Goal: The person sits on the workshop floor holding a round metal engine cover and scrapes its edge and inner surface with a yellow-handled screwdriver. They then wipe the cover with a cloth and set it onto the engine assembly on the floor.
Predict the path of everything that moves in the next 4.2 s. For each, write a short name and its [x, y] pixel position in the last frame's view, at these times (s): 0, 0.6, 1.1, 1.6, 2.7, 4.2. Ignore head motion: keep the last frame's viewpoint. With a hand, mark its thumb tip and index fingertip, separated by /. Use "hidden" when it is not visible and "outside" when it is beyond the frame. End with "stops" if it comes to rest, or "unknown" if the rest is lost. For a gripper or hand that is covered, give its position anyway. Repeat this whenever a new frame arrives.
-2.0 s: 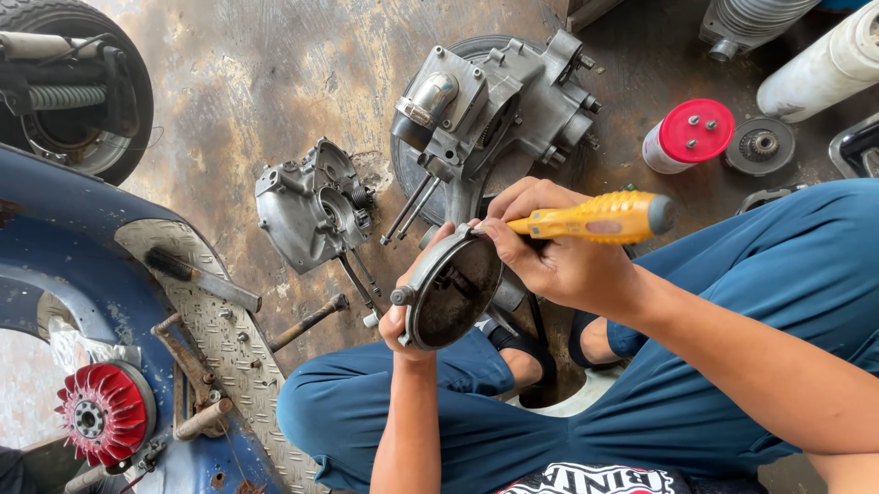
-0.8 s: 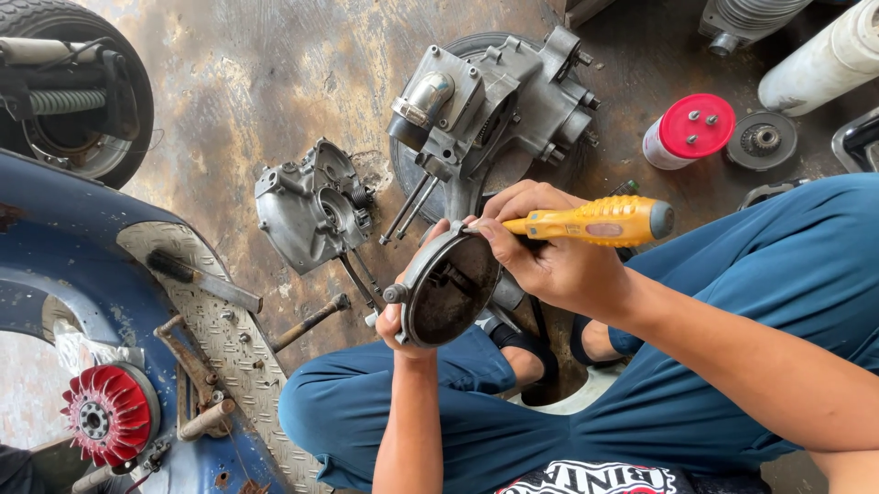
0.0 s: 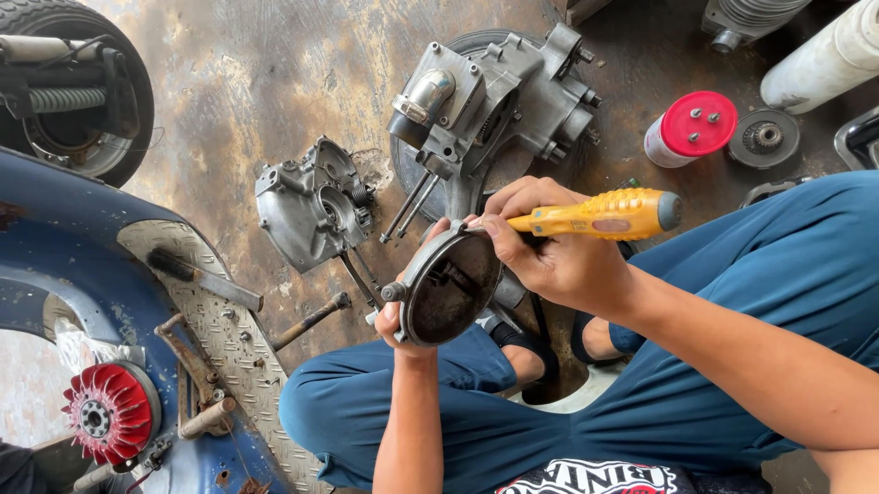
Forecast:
round metal engine cover: [448, 285] [449, 283] [449, 288] [454, 300] [399, 267] [388, 289]
yellow-handled screwdriver: [578, 218] [578, 207] [614, 188] [636, 181] [575, 221] [567, 281]
left hand: [390, 320]/[442, 217] [390, 318]/[447, 218] [386, 294]/[462, 221] [375, 298]/[459, 232] [353, 298]/[429, 225] [332, 306]/[377, 234]
right hand: [483, 220]/[503, 232] [487, 214]/[507, 231] [512, 192]/[533, 206] [530, 210]/[541, 205] [498, 255]/[496, 241] [501, 308]/[502, 291]

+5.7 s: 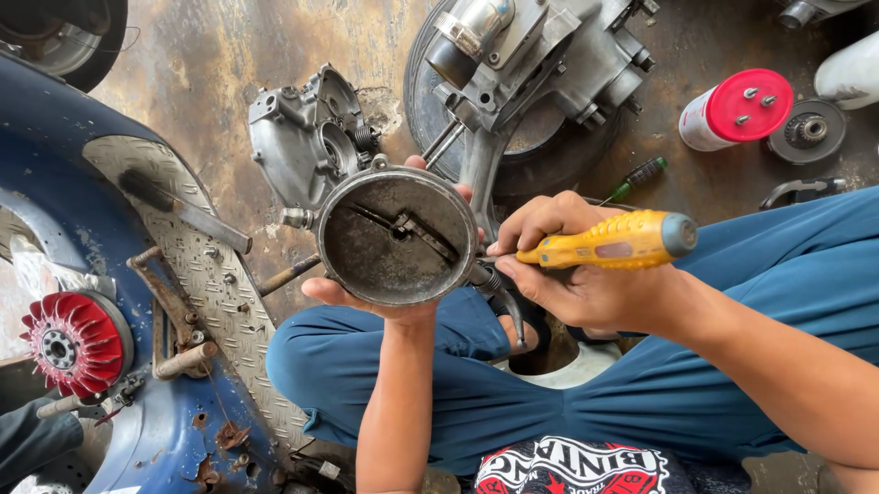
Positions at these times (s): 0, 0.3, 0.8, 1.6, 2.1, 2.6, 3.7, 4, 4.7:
round metal engine cover: [397, 236] [396, 232] [396, 229] [403, 219] [405, 212] [408, 215] [472, 232] [481, 239] [476, 253]
yellow-handled screwdriver: [591, 248] [580, 250] [588, 233] [576, 235] [573, 231] [626, 200] [616, 197] [638, 182] [665, 173]
left hand: [317, 267]/[374, 161] [314, 269]/[371, 162] [311, 272]/[368, 165] [311, 259]/[372, 170] [316, 255]/[377, 179] [319, 262]/[368, 184] [383, 272]/[453, 210] [392, 278]/[463, 210] [378, 284]/[472, 196]
right hand: [506, 269]/[532, 241] [501, 258]/[524, 236] [506, 251]/[534, 222] [502, 252]/[520, 228] [501, 238]/[521, 221] [525, 205]/[564, 189] [526, 212]/[541, 178] [542, 193]/[561, 165] [553, 196]/[580, 168]

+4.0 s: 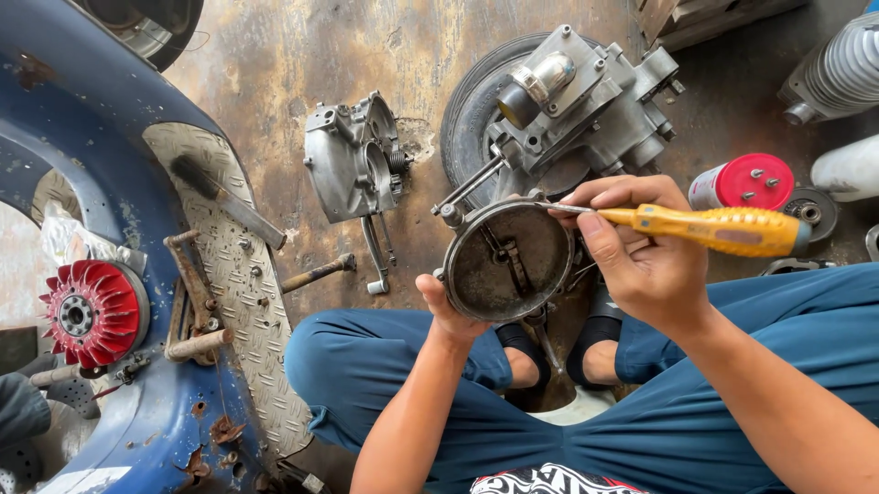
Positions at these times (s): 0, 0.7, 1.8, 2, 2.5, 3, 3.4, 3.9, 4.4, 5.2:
round metal engine cover: [508, 261] [506, 272] [517, 270] [519, 266] [519, 266] [530, 270] [541, 284] [538, 291] [538, 297] [546, 297]
yellow-handled screwdriver: [676, 225] [701, 220] [684, 231] [650, 237] [627, 230] [712, 236] [687, 214] [618, 288] [615, 272] [627, 236]
left hand: [420, 284]/[494, 233] [412, 285]/[507, 220] [427, 273]/[506, 237] [440, 276]/[512, 241] [424, 271]/[517, 247] [445, 270]/[526, 233] [443, 265]/[537, 246] [459, 249]/[556, 224] [479, 245]/[559, 247] [505, 248]/[561, 253]
right hand: [586, 223]/[609, 201] [596, 227]/[627, 205] [591, 226]/[618, 209] [586, 230]/[591, 211] [570, 220]/[580, 208] [634, 223]/[662, 206] [596, 234]/[639, 203] [542, 294]/[557, 272] [541, 290]/[558, 265] [554, 260]/[564, 246]

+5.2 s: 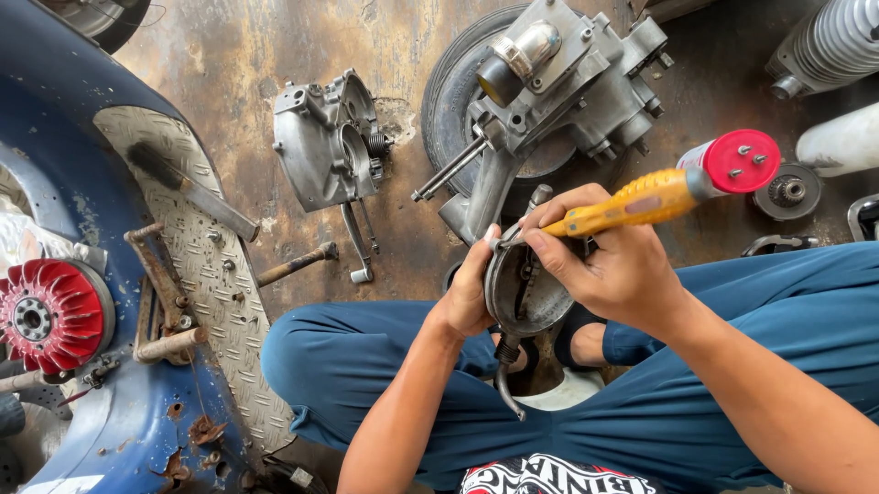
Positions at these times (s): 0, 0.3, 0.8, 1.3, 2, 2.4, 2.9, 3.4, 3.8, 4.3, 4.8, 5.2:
round metal engine cover: [530, 279] [530, 279] [531, 281] [529, 281] [530, 280] [529, 280] [535, 285] [538, 285] [537, 286] [537, 281] [512, 244] [531, 210]
yellow-handled screwdriver: [611, 213] [619, 199] [618, 196] [609, 204] [616, 198] [628, 191] [617, 199] [619, 185] [614, 188] [661, 177] [608, 231] [639, 196]
left hand: [488, 229]/[544, 233] [485, 229]/[540, 230] [487, 229]/[540, 228] [486, 229]/[541, 230] [486, 232]/[539, 237] [481, 228]/[538, 234] [482, 228]/[543, 233] [486, 230]/[543, 237] [484, 230]/[543, 234] [477, 231]/[535, 236] [438, 220]/[499, 203] [433, 221]/[466, 182]
right hand: [538, 240]/[548, 225] [544, 234]/[554, 216] [543, 233]/[547, 223] [540, 238]/[548, 220] [543, 234]/[551, 220] [548, 231]/[558, 215] [538, 232]/[548, 219] [541, 226]/[553, 209] [536, 231]/[545, 215] [572, 209]/[593, 189] [549, 201]/[573, 185] [570, 174]/[595, 159]

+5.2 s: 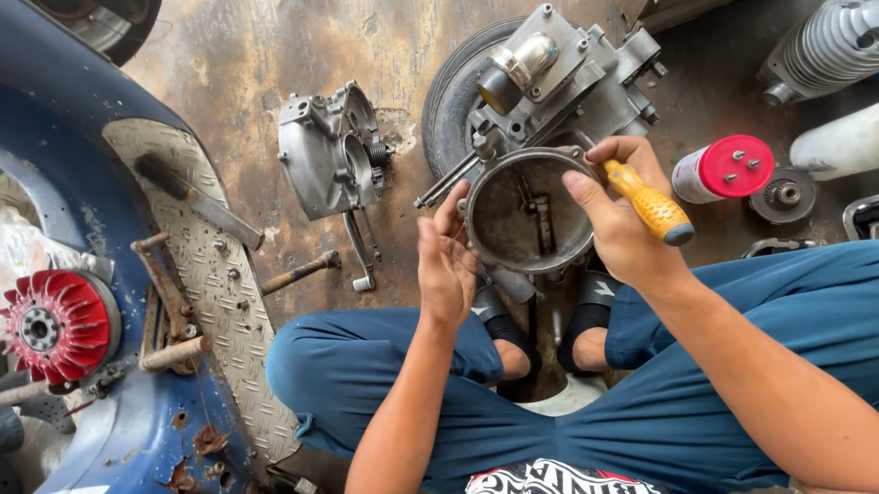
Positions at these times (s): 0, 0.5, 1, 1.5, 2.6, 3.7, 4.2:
yellow-handled screwdriver: [637, 193] [634, 187] [647, 173] stops
left hand: [436, 225]/[468, 186] [461, 218]/[477, 185] [446, 213]/[477, 183] [480, 241]/[477, 185] [449, 211]/[463, 210] [470, 227]/[486, 211] [467, 232]/[482, 211]
right hand: [568, 174]/[592, 159] [573, 169]/[600, 153] [574, 159]/[602, 147] [583, 158]/[609, 146] [586, 155]/[611, 143] [578, 158]/[605, 142] [568, 163]/[594, 145]

